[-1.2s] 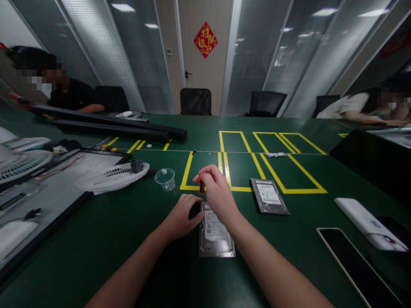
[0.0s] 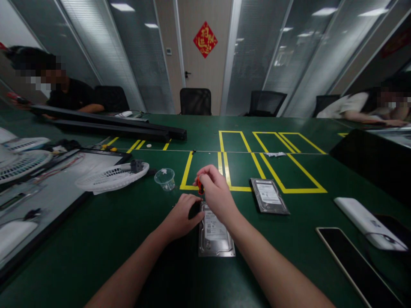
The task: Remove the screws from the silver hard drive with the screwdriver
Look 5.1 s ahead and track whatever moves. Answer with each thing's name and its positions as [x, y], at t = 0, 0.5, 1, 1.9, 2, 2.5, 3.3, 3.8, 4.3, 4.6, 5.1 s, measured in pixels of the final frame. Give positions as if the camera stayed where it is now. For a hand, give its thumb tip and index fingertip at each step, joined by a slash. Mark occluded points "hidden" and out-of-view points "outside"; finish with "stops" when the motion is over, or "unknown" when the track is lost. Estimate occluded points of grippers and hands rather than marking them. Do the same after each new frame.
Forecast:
right hand: [200, 176]/[199, 176] [201, 175]/[198, 177] [201, 177]/[199, 176] [199, 174]/[198, 176] [199, 173]/[198, 176] [194, 174]/[197, 178] [197, 172]/[197, 179] [194, 173]/[195, 180] [192, 174]/[196, 177] stops

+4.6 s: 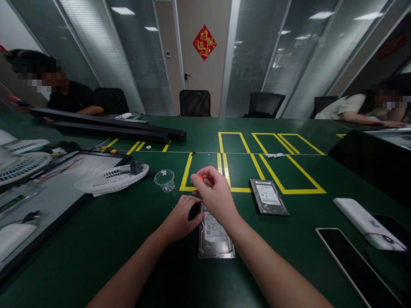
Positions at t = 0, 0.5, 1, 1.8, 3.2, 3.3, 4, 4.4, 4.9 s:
right hand: [192, 175]/[198, 177] [192, 178]/[192, 180] [194, 175]/[196, 178] [194, 180]/[191, 183] stops

